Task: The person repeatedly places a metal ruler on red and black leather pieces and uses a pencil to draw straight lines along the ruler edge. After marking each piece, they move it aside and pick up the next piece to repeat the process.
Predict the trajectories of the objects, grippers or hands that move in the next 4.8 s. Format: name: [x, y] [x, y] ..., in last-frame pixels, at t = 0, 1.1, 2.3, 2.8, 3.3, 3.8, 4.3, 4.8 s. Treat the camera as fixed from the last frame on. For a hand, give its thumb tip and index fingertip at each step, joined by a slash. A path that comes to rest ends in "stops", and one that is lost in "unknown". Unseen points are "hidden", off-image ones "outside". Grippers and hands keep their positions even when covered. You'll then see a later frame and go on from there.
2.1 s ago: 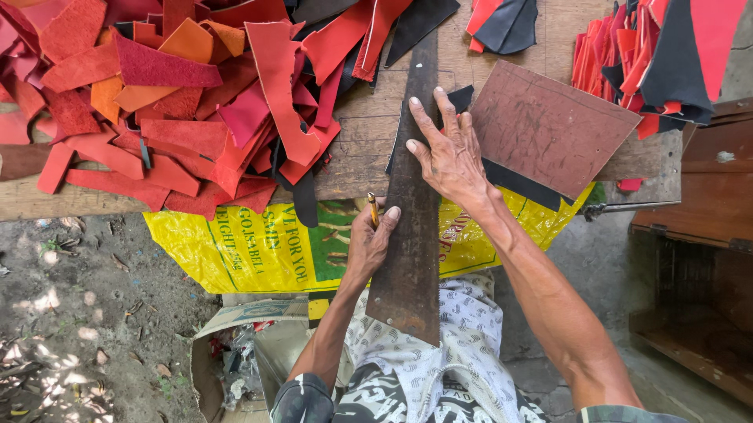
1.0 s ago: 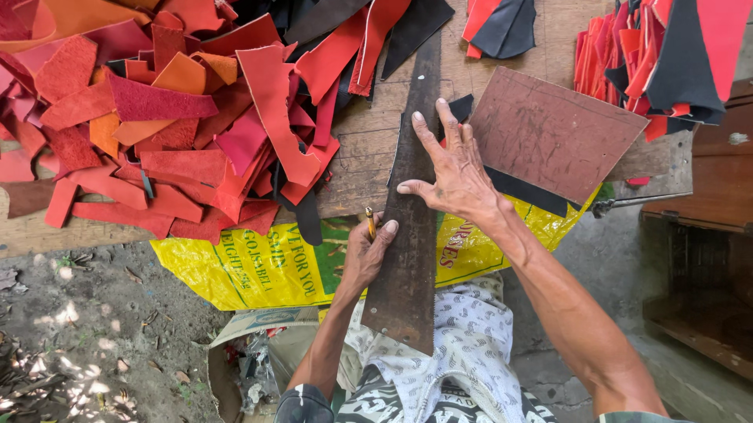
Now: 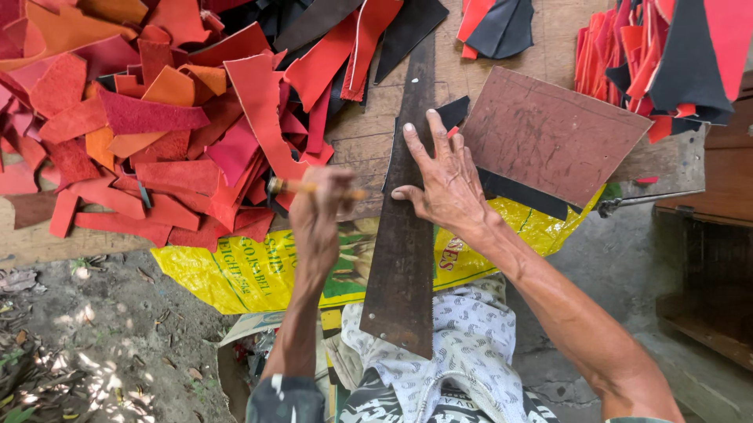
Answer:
metal saw blade used as ruler: [406, 226] [406, 226] [406, 226] [406, 226] [403, 223] [318, 212] [304, 215] [336, 215]
yellow pencil: [315, 189] [361, 128] [349, 186] [364, 164] [359, 262] [274, 286] [268, 280] [278, 273]
wide red and black leather piece: [454, 116] [454, 116] [454, 116] [454, 116] [454, 116] [415, 167] outside outside
narrow tapered red and black leather piece: [487, 22] [487, 22] [487, 22] [487, 22] [487, 22] [487, 22] [487, 22] outside
left hand: [330, 180]/[348, 177] [384, 130]/[381, 128] [372, 186]/[368, 184] [384, 167]/[380, 162] [376, 267]/[366, 253] [301, 282]/[302, 269] [290, 276]/[289, 260] [298, 273]/[287, 259]
right hand: [395, 197]/[408, 125] [399, 196]/[408, 126] [399, 198]/[408, 129] [398, 197]/[406, 128] [398, 195]/[416, 132] [443, 158]/[457, 116] outside [480, 41]/outside

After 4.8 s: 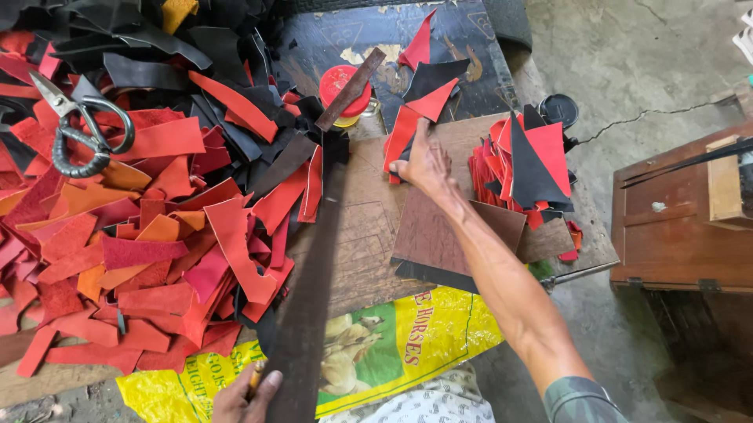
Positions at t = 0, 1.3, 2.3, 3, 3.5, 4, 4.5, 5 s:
metal saw blade used as ruler: [308, 311] [255, 326] [323, 323] [352, 297] [353, 290] stops
yellow pencil: [255, 378] [205, 414] [284, 376] [318, 347] [320, 324] [319, 319] [319, 320] [289, 328]
narrow tapered red and black leather piece: [404, 139] [338, 251] [340, 253] [324, 241] stops
left hand: [275, 376]/[265, 363] [244, 402]/[249, 387] [308, 375]/[317, 364] [340, 342]/[347, 337] [337, 318]/[341, 309] [338, 311]/[343, 315] [337, 311]/[340, 319] [291, 321]/[301, 318]
right hand: [396, 164]/[428, 115] [366, 292]/[361, 264] [342, 291]/[347, 273] [337, 254]/[336, 220] [337, 250]/[332, 212] [335, 247]/[328, 209] [336, 273]/[331, 209] [337, 273]/[332, 208]

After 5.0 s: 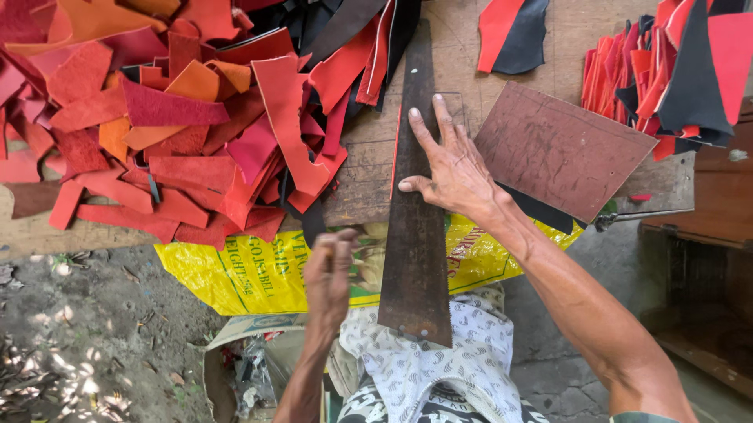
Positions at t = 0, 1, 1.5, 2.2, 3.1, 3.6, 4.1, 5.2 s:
metal saw blade used as ruler: [416, 211] [416, 211] [416, 211] [416, 211] [334, 233] [333, 230] [397, 235] [407, 217]
yellow pencil: [344, 243] [371, 104] [374, 139] [355, 245] [277, 311] [292, 257] [318, 263] [355, 264]
narrow tapered red and black leather piece: [397, 147] [397, 147] [397, 147] [397, 147] [463, 147] [464, 151] [410, 110] [394, 135]
left hand: [348, 238]/[357, 234] [393, 104]/[387, 102] [390, 135]/[390, 130] [357, 247]/[361, 243] [297, 305]/[290, 301] [303, 263]/[290, 265] [356, 280]/[365, 269] [381, 260]/[385, 238]
right hand: [402, 191]/[414, 109] [406, 187]/[412, 112] [405, 187]/[411, 112] [403, 195]/[411, 119] [486, 153]/[505, 137] [487, 190]/[485, 174] [447, 177]/[449, 164] [424, 145]/[439, 94]

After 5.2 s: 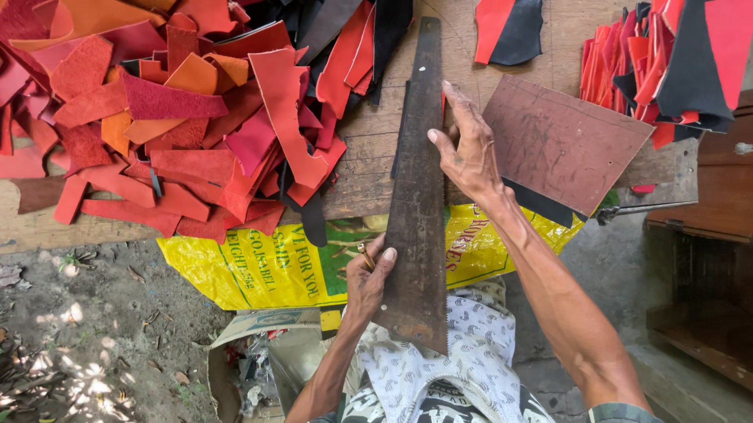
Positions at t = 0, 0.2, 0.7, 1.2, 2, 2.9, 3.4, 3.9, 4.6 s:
yellow pencil: [367, 257] [367, 256] [371, 248] [370, 240] [342, 151] [383, 96] [375, 153] [379, 160] [329, 228]
left hand: [393, 252]/[396, 231] [393, 251]/[396, 232] [395, 241]/[395, 223] [394, 233]/[399, 218] [368, 139]/[377, 127] [408, 91]/[406, 89] [395, 152]/[394, 148] [394, 162]/[394, 155] [395, 268]/[390, 266]
right hand: [433, 135]/[448, 82] [417, 148]/[427, 93] [411, 147]/[416, 90] [408, 166]/[416, 90] [414, 168]/[423, 85] [416, 163]/[427, 79] [417, 166]/[426, 84] [417, 164]/[425, 81] [434, 132]/[440, 84]

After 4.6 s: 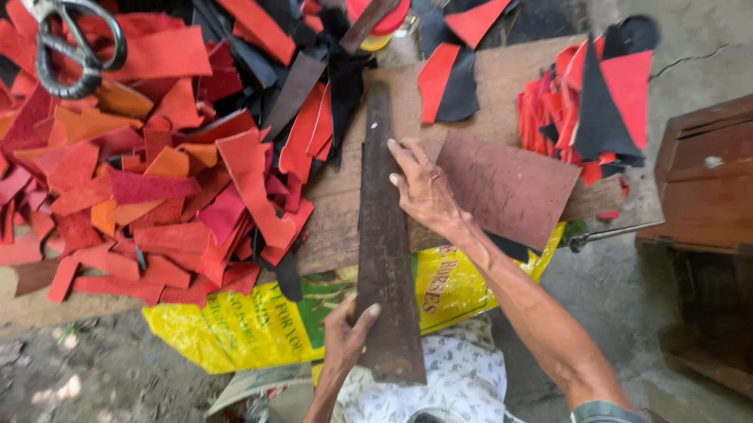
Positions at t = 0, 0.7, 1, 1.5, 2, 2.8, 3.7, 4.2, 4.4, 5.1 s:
metal saw blade used as ruler: [385, 247] [320, 249] [323, 246] [317, 243] [261, 246] [257, 245] [390, 245] [388, 255] [386, 253] [385, 248]
yellow pencil: [311, 275] [288, 318] [291, 317] [277, 328] [241, 345] [233, 346] [338, 286] [344, 293] stops
narrow tapered red and black leather piece: [364, 165] [480, 54] outside outside hidden hidden hidden hidden hidden hidden
curvy red and black leather piece: [447, 85] [447, 85] [447, 85] [466, 68] [360, 187] stops
left hand: [374, 308]/[370, 307] [313, 313]/[303, 302] [316, 315]/[308, 305] [300, 327]/[300, 315] [266, 330]/[271, 339] [260, 326]/[264, 342] [363, 287]/[374, 281] [365, 291]/[375, 287] [363, 292]/[371, 283] [364, 289]/[371, 282]
right hand: [392, 182]/[391, 141] [527, 61]/[524, 54] [496, 71]/[509, 51] [489, 77]/[491, 70] [420, 222]/[422, 196] [407, 212]/[408, 189] [411, 200]/[400, 164] [408, 206]/[382, 161] [407, 207]/[380, 162] [405, 205]/[376, 158]

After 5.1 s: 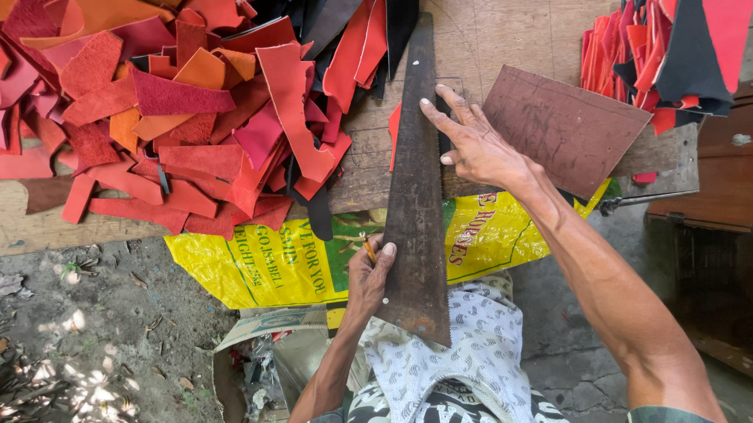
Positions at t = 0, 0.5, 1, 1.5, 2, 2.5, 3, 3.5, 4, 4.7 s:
metal saw blade used as ruler: [415, 206] [415, 204] [413, 205] [414, 202] [414, 202] [414, 202] [414, 202] [413, 203] [371, 209] [324, 209]
yellow pencil: [369, 249] [369, 248] [367, 248] [357, 251] [372, 98] [381, 130] [385, 104] [371, 233] [321, 269] [278, 281]
curvy red and black leather piece: [397, 135] [397, 135] [397, 135] [397, 135] [397, 135] [397, 135] [397, 135] [397, 135] [397, 135] [425, 162]
left hand: [392, 246]/[398, 240] [391, 246]/[396, 238] [390, 248]/[395, 238] [362, 254]/[362, 243] [394, 95]/[390, 91] [398, 119]/[395, 114] [396, 107]/[399, 96] [377, 235]/[378, 224] [342, 267]/[344, 256] [303, 276]/[303, 264]
right hand: [446, 160]/[423, 103] [447, 161]/[424, 101] [449, 162]/[425, 102] [410, 166]/[426, 102] [418, 164]/[418, 101] [421, 162]/[420, 99] [417, 165]/[418, 102] [417, 163]/[420, 101] [467, 109]/[460, 89] [424, 133]/[409, 122]

